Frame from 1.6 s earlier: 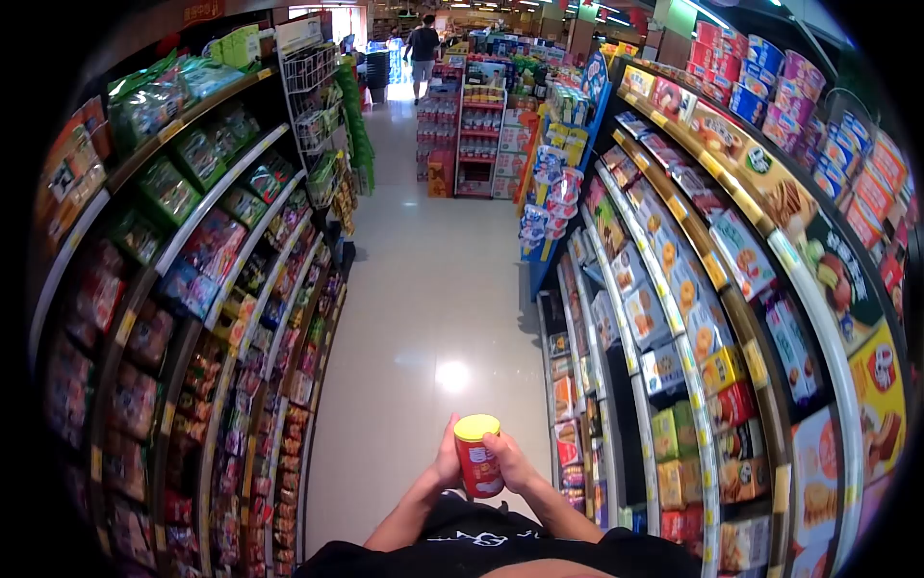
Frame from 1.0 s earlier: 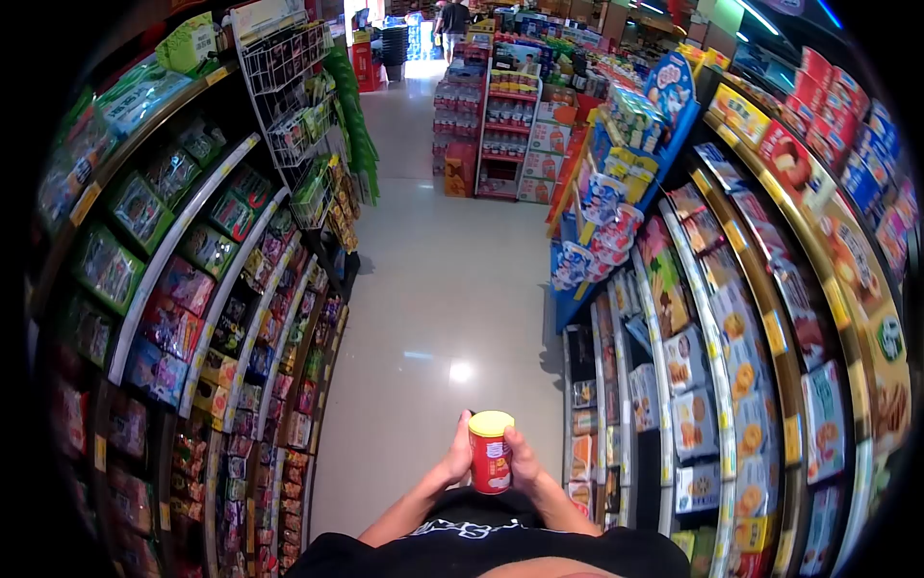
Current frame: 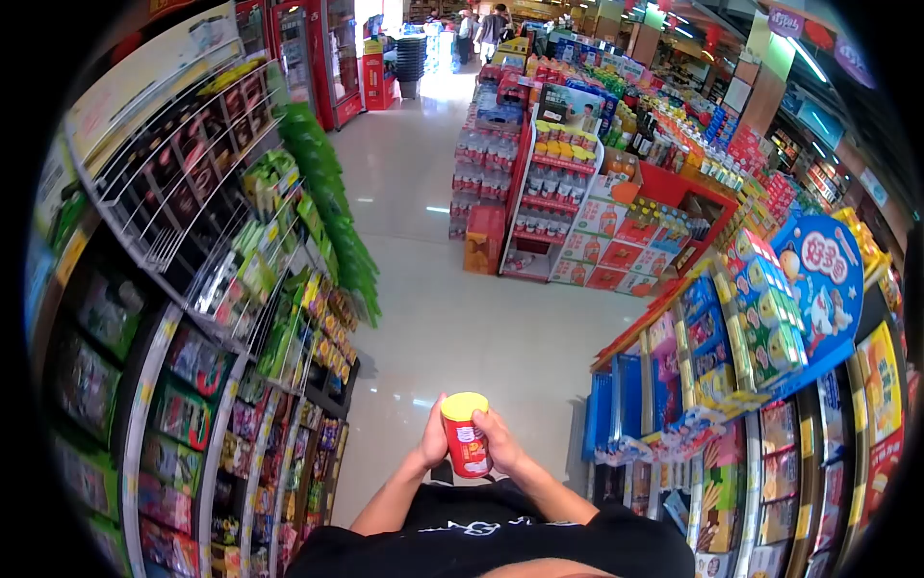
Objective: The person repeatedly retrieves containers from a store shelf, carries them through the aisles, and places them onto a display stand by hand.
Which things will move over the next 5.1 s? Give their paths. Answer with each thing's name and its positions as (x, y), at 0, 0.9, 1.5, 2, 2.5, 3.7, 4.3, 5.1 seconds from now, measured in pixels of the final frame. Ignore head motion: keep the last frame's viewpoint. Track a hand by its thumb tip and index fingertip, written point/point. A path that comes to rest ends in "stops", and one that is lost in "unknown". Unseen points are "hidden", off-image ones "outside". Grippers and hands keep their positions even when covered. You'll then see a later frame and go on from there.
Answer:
red canister with yellow lid: (468, 435) (567, 146) (558, 109) (567, 98) (573, 91) (556, 91) (549, 86) hidden
left hand: (438, 395)/(479, 402) (527, 188)/(549, 197) (550, 136)/(562, 142) (552, 126)/(556, 134) (560, 123)/(557, 126) (542, 112)/(538, 114) (492, 146)/(481, 152) (403, 277)/(398, 301)
right hand: (476, 410)/(458, 405) (555, 183)/(542, 190) (553, 140)/(557, 136) (561, 134)/(562, 124) (561, 130)/(561, 122) (549, 118)/(553, 110) (494, 156)/(480, 153) (411, 323)/(415, 324)

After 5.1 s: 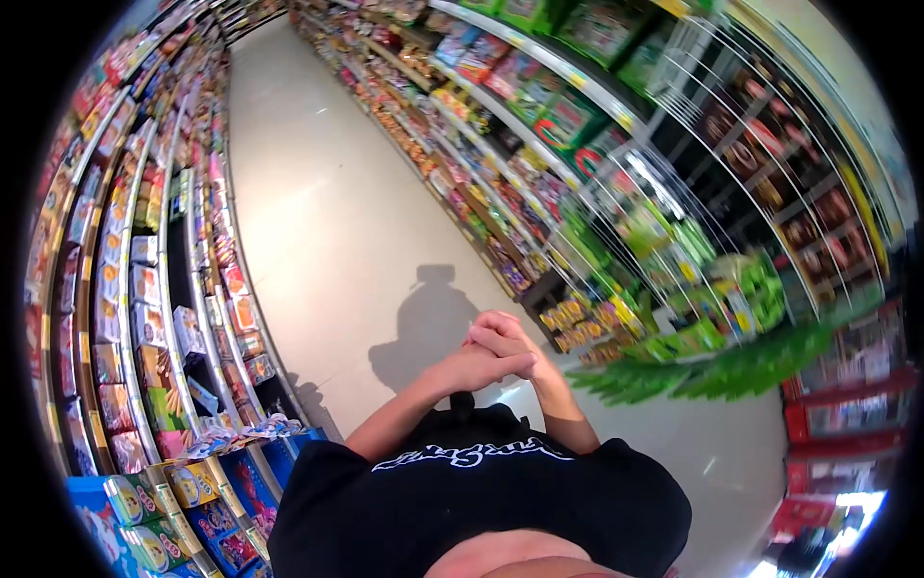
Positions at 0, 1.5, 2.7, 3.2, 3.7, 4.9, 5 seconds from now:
left hand: (527, 365)/(517, 353) (259, 79)/(259, 86) (241, 52)/(245, 62) (229, 32)/(231, 39) (231, 26)/(234, 32) (256, 9)/(258, 13) (259, 5)/(262, 8)
right hand: (471, 332)/(472, 342) (245, 89)/(246, 92) (233, 58)/(235, 65) (221, 38)/(222, 43) (224, 29)/(226, 34) (251, 12)/(253, 15) (255, 9)/(257, 13)

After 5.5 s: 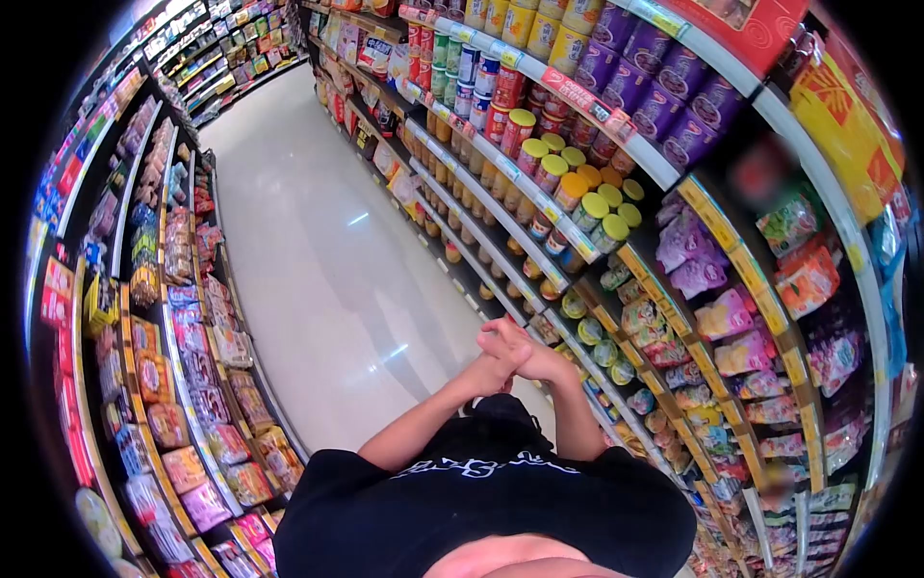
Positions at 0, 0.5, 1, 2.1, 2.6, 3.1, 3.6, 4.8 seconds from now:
red canister with yellow lid: hidden hidden hidden hidden (538, 121) (511, 237) (507, 494) outside
left hand: (526, 347)/(525, 343) (522, 171)/(512, 165) (538, 121)/(535, 118) (514, 107)/(520, 99) (512, 108)/(525, 112) (502, 201)/(530, 239) (546, 466)/(533, 515) outside
right hand: (481, 338)/(484, 333) (501, 149)/(513, 139) (552, 117)/(560, 116) (543, 141)/(551, 140) (513, 130)/(547, 136) (477, 231)/(529, 238) (488, 481)/(532, 490) outside

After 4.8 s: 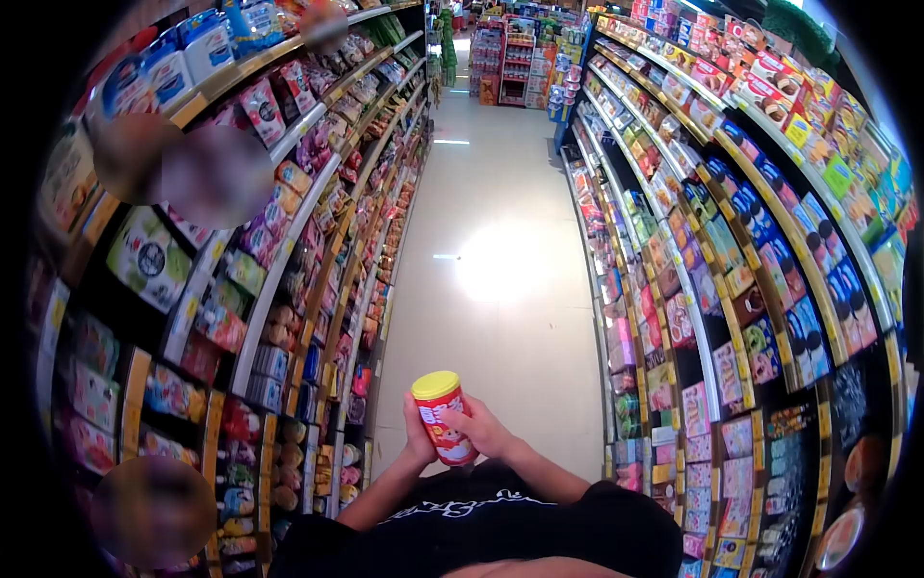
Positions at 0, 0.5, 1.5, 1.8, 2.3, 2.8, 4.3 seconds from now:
red canister with yellow lid: (445, 419) (456, 236) (515, 79) (516, 60) (506, 49) (515, 44) (511, 26)
left hand: (398, 395)/(450, 391) (411, 260)/(446, 257) (493, 97)/(511, 110) (494, 76)/(511, 88) (490, 64)/(503, 71) (503, 57)/(513, 66) (502, 35)/(509, 40)
right hand: (442, 414)/(429, 402) (443, 256)/(447, 264) (508, 98)/(504, 102) (509, 77)/(504, 79) (502, 62)/(498, 66) (513, 54)/(510, 57) (509, 32)/(507, 35)

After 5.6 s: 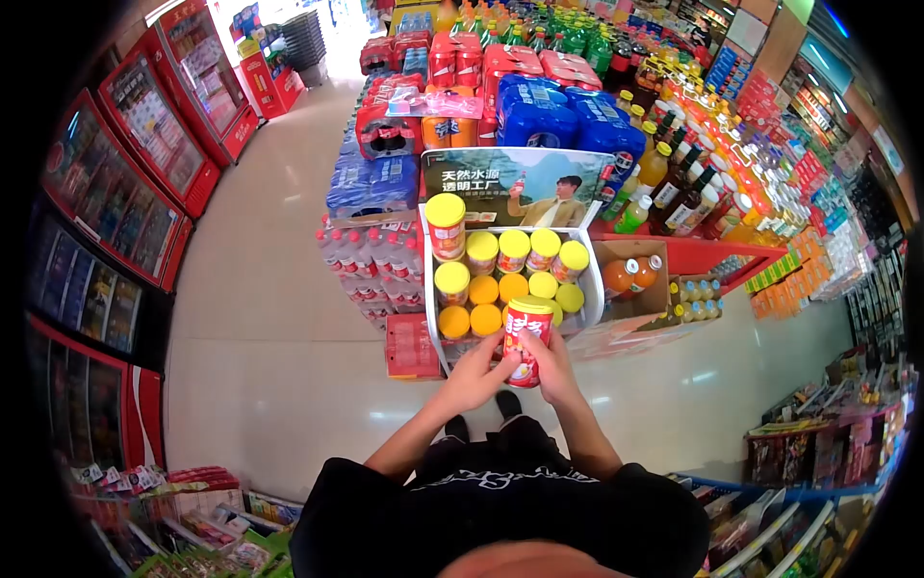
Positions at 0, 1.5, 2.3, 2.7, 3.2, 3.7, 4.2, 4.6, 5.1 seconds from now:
red canister with yellow lid: (525, 341) (476, 271) hidden hidden hidden hidden hidden hidden hidden
left hand: (518, 357)/(509, 332) (395, 464)/(397, 460) outside unknown
right hand: (524, 332)/(520, 320) (392, 461)/(384, 443) outside outside unknown

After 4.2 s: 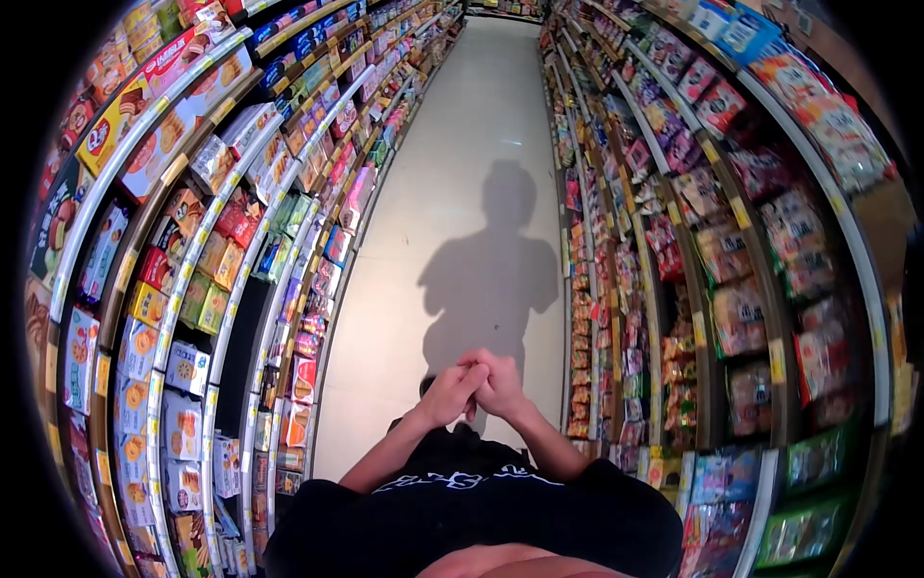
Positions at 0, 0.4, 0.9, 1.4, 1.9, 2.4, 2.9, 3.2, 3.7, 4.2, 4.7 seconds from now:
left hand: (481, 364)/(483, 399) (453, 191)/(451, 226) (480, 104)/(476, 119) (480, 41)/(488, 55) (473, 23)/(478, 34) (490, 18)/(490, 27) (503, 9)/(502, 12) (504, 6)/(505, 10) (517, 2)/(515, 6) (549, 5)/(546, 9) (578, 7)/(580, 5)
right hand: (472, 366)/(463, 361) (450, 200)/(443, 193) (467, 106)/(459, 111) (478, 51)/(474, 53) (475, 29)/(471, 34) (489, 23)/(483, 26) (500, 11)/(496, 12) (503, 10)/(500, 11) (516, 3)/(514, 5) (548, 5)/(547, 7) (588, 11)/(591, 14)

